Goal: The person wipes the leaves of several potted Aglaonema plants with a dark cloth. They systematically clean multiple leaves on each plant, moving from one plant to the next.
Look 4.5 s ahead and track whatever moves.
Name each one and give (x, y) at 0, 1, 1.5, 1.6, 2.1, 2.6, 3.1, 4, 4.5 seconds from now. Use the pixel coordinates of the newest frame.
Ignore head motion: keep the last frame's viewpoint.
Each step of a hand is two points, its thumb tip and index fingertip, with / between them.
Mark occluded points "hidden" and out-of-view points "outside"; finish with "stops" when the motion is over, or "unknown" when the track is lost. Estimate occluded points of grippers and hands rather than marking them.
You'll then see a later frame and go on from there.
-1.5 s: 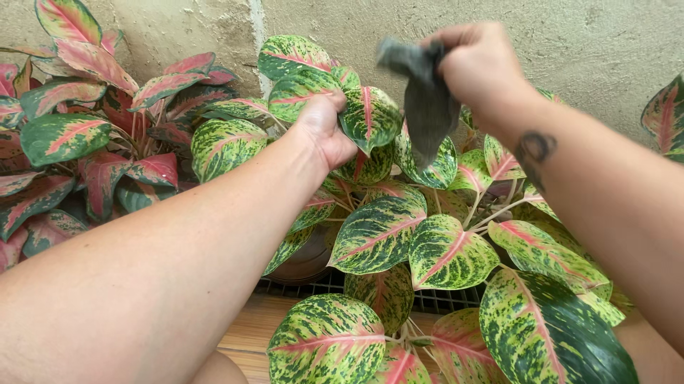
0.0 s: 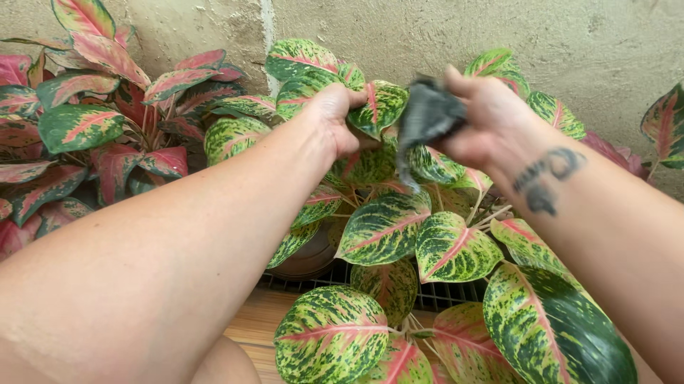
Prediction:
dark gray cloth: (427, 117) (413, 157) (378, 295) (391, 303) (334, 310) (352, 290) (363, 290) (351, 257) (338, 249)
left hand: (364, 93)/(373, 90) (331, 99)/(350, 113) (301, 289)/(324, 284) (294, 279)/(321, 271) (277, 272)/(320, 261) (262, 266)/(323, 237) (252, 273)/(312, 245) (254, 228)/(314, 240) (253, 202)/(269, 208)
right hand: (446, 75)/(430, 88) (417, 75)/(405, 100) (384, 269)/(386, 239) (386, 284)/(385, 251) (348, 347)/(323, 315) (400, 316)/(367, 289) (406, 303)/(365, 282) (370, 257)/(347, 244) (332, 232)/(312, 219)

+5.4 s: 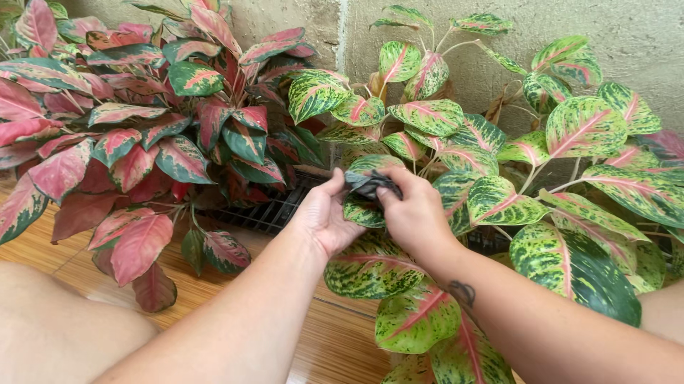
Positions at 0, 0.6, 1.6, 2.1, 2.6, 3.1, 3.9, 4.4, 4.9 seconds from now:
dark gray cloth: (372, 183) (381, 209) (391, 244) (472, 233) (362, 180) (376, 174) (375, 153) (388, 155) (383, 160)
left hand: (334, 168)/(366, 172) (362, 195)/(373, 192) (367, 179)/(369, 198) (356, 173)/(355, 170) (353, 174)/(358, 171) (343, 164)/(364, 172) (336, 134)/(339, 141) (363, 159)/(371, 165) (362, 166)/(373, 169)
right hand: (380, 187)/(379, 171) (393, 190)/(380, 176) (392, 199)/(383, 212) (437, 194)/(433, 212) (375, 194)/(358, 171) (380, 152)/(370, 144) (395, 137)/(409, 117) (389, 167)/(390, 153) (394, 166)/(387, 156)

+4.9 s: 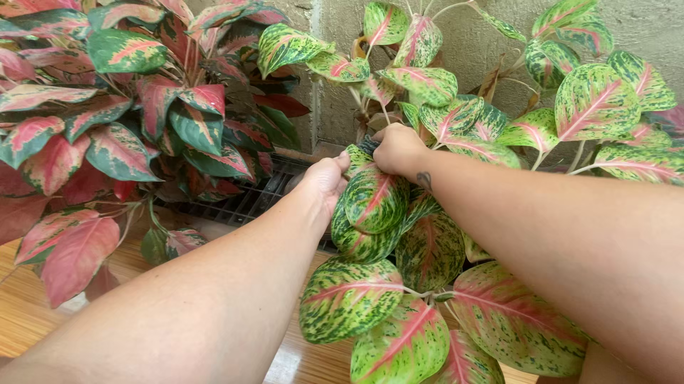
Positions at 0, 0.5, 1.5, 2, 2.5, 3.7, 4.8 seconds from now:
dark gray cloth: (369, 145) (340, 171) outside outside (11, 133) (100, 130) (107, 74)
left hand: (345, 152)/(358, 155) (321, 141)/(346, 153) (264, 325)/(246, 359) (201, 316)/(184, 348) (141, 306)/(127, 340) (56, 113)/(72, 132) (80, 49)/(91, 68)
right hand: (381, 153)/(373, 140) (347, 187)/(341, 164) outside outside outside (86, 95)/(87, 88) (84, 32)/(98, 44)

